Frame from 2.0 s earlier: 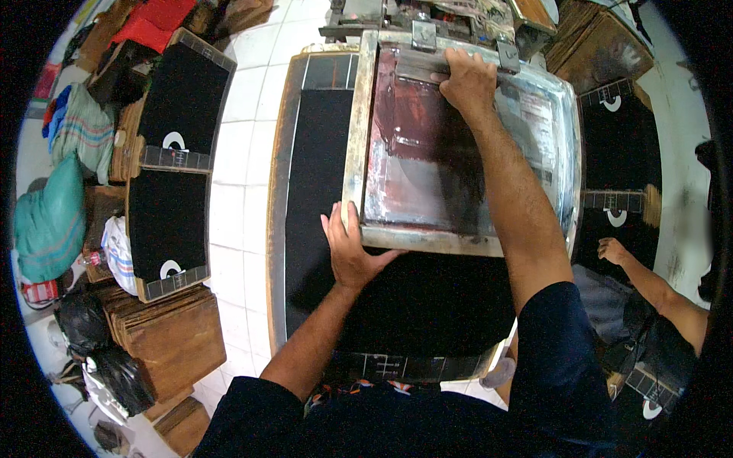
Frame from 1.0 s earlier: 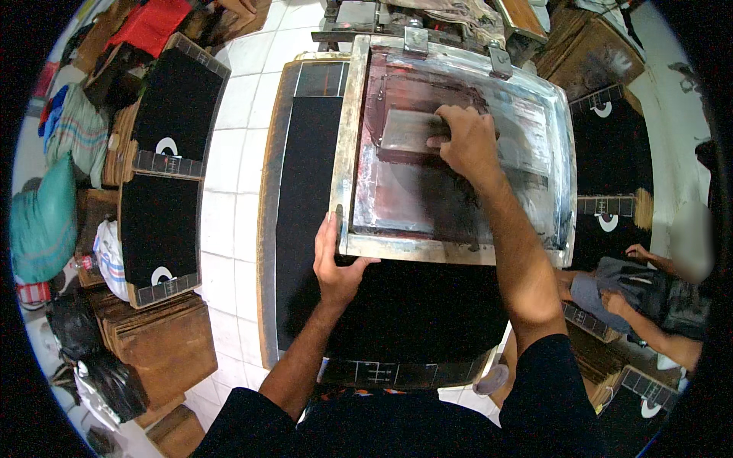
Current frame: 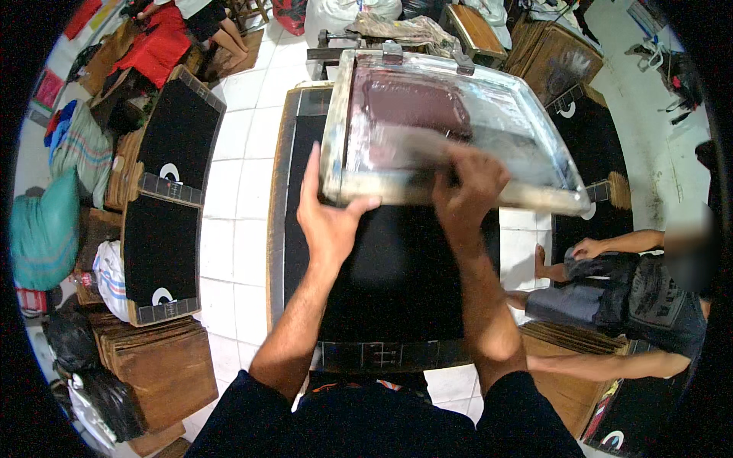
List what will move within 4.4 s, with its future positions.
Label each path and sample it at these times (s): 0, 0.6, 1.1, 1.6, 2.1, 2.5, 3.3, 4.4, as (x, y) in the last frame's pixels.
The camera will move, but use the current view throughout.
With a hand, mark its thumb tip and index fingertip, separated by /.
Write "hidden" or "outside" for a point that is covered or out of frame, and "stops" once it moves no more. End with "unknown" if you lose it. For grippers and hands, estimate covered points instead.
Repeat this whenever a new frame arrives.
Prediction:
squeegee: (433, 149) outside outside outside outside hidden hidden hidden
hinged screen printing frame: (441, 135) (477, 19) (458, 14) (461, 17) (457, 13) (455, 16) (457, 24) (468, 17)
board with black printed fabric: hidden hidden (308, 280) (254, 258) (314, 255) (335, 226) (386, 240) (385, 236)
left hand: (375, 201)/(318, 148) (296, 344)/(297, 346) (295, 369)/(292, 364) (214, 282)/(212, 283) (414, 421)/(419, 409) (235, 300)/(220, 304) (285, 328)/(266, 321) (280, 321)/(259, 309)
right hand: (443, 160)/(447, 138) outside outside outside outside outside outside outside

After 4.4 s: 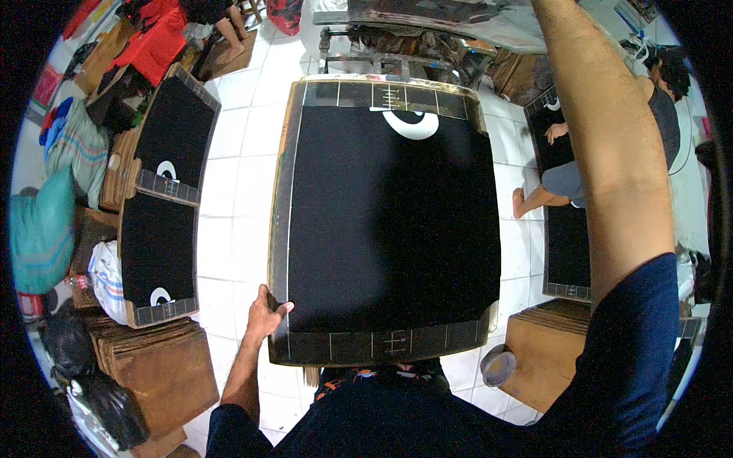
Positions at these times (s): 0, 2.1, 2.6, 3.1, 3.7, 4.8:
squeegee: hidden hidden outside (422, 123) (390, 103) (417, 106)
hinged screen printing frame: (470, 21) hidden (478, 39) (435, 134) (430, 144) (432, 151)
left hand: (292, 305)/(269, 295) (418, 109)/(394, 87) (373, 96)/(371, 77) (370, 226)/(338, 216) (380, 236)/(336, 200) (366, 239)/(327, 203)

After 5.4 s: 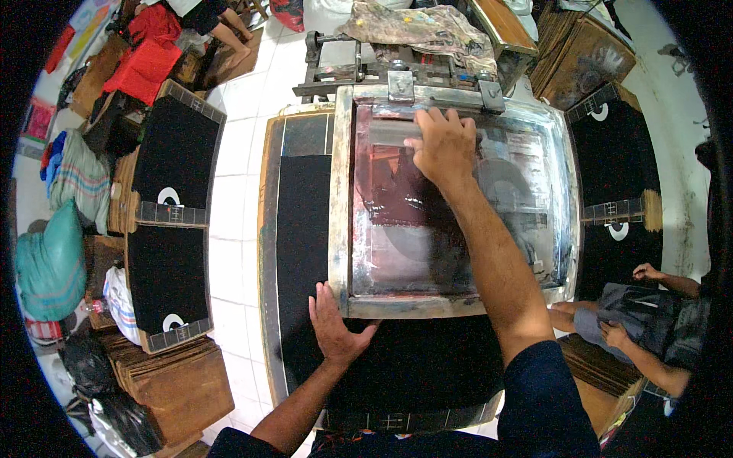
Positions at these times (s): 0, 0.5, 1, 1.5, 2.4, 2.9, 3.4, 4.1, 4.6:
squeegee: (421, 134) (423, 116) (428, 206) (430, 179) (428, 222) (493, 178) outside hidden hidden
hinged screen printing frame: (454, 204) (454, 202) (456, 204) (455, 208) (460, 204) (476, 222) (479, 49) (507, 27) (522, 34)
board with black printed fabric: hidden hidden hidden hidden hidden hidden (313, 306) (310, 310) (206, 379)
left hand: (373, 322)/(328, 286) (380, 320)/(329, 286) (377, 315)/(328, 281) (378, 317)/(332, 280) (376, 316)/(328, 274) (334, 302)/(236, 246) (318, 381)/(319, 381) (292, 395)/(292, 393) (187, 367)/(183, 364)
right hand: (413, 147)/(421, 127) (420, 131)/(426, 111) (433, 218)/(429, 202) (436, 189)/(432, 169) (429, 235)/(428, 216) (540, 228)/(558, 192) unknown

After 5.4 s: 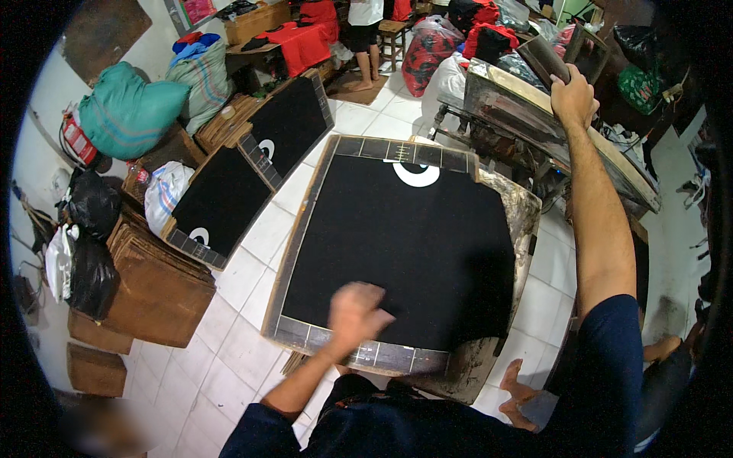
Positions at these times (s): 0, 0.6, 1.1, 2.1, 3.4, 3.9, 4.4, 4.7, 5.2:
squeegee: (547, 63) (562, 72) (560, 77) (541, 101) (479, 205) (475, 211) (476, 213) (480, 206) (485, 174)
hinged screen printing frame: (550, 128) (550, 132) (552, 130) (538, 158) (489, 222) stops
board with black printed fabric: (395, 254) (432, 265) (427, 276) (432, 265) stops
left hand: (380, 322)/(372, 301) (292, 294)/(295, 309) (311, 322)/(295, 310) (387, 250)/(367, 229) (418, 280)/(400, 238) (419, 279)/(400, 237) (421, 271)/(403, 229) stops
right hand: (555, 76)/(565, 64) (562, 84)/(573, 75) (562, 83)/(575, 75) (548, 117)/(556, 103) (476, 210)/(482, 196) (474, 215)/(480, 203) (479, 218)/(480, 207) (481, 213)/(483, 199) (480, 179)/(488, 167)

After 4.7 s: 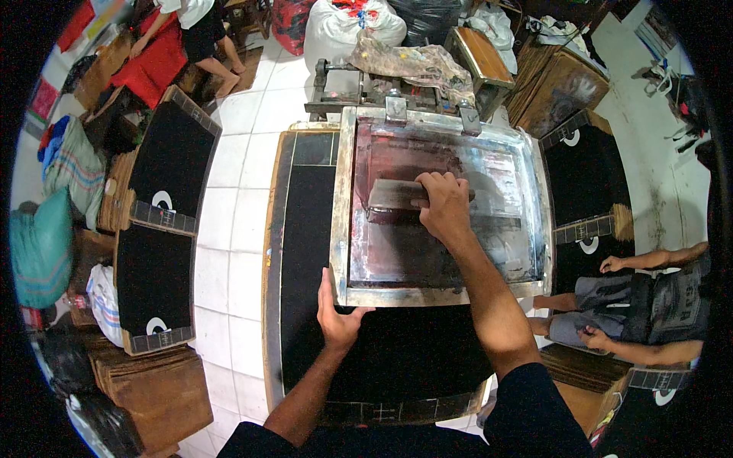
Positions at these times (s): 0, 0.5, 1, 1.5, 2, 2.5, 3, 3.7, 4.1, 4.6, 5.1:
squeegee: (418, 195) (410, 138) (422, 234) (491, 103) outside outside outside outside outside outside outside
hinged screen printing frame: (442, 207) (441, 209) (444, 208) (492, 192) (505, 98) (489, 57) (491, 61) (504, 59) (505, 57) (509, 66) (507, 77)
board with black printed fabric: hidden hidden hidden hidden hidden (300, 316) (295, 319) (188, 438) (325, 337) (343, 282) (396, 298)
left hand: (375, 305)/(324, 268) (371, 305)/(328, 271) (369, 303)/(326, 265) (379, 420)/(354, 392) (214, 387)/(212, 368) (307, 398)/(302, 391) (284, 402)/(284, 400) (176, 420)/(171, 417) (447, 443)/(455, 428) (236, 374)/(248, 383) (278, 375)/(283, 381)
right hand: (423, 203)/(420, 183) (406, 147)/(411, 127) (430, 244)/(423, 225) (521, 153)/(533, 116) (550, 12)/outside outside outside outside outside outside outside

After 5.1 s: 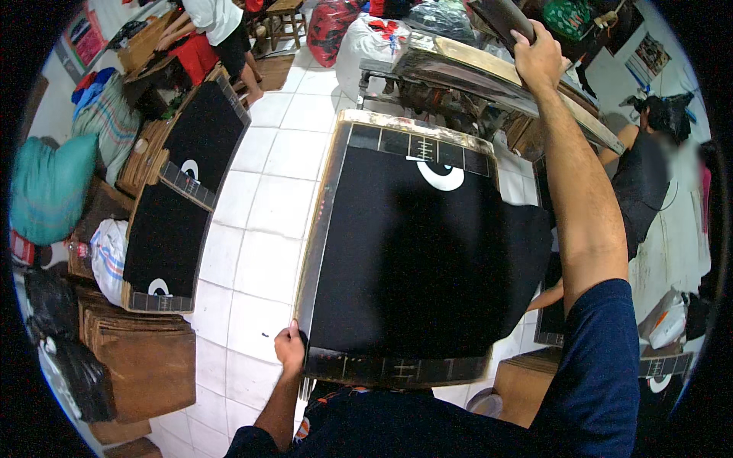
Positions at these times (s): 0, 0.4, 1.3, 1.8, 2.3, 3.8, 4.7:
squeegee: (506, 23) (513, 25) (506, 27) (444, 195) (430, 137) (435, 179) (435, 176)
hinged screen printing frame: (498, 82) (506, 79) (509, 92) (461, 182) (446, 186) (451, 183) (448, 180)
left hand: (295, 323)/(297, 333) (306, 345)/(284, 344) (321, 304)/(290, 289) (350, 217)/(370, 225) (389, 262)/(359, 222) (392, 254)/(366, 216) (394, 254)/(359, 216)
right hand: (515, 32)/(526, 20) (518, 26)/(528, 16) (520, 47)/(523, 30) (453, 201)/(452, 187) (427, 142)/(432, 131) (437, 185)/(437, 172) (439, 179)/(441, 163)

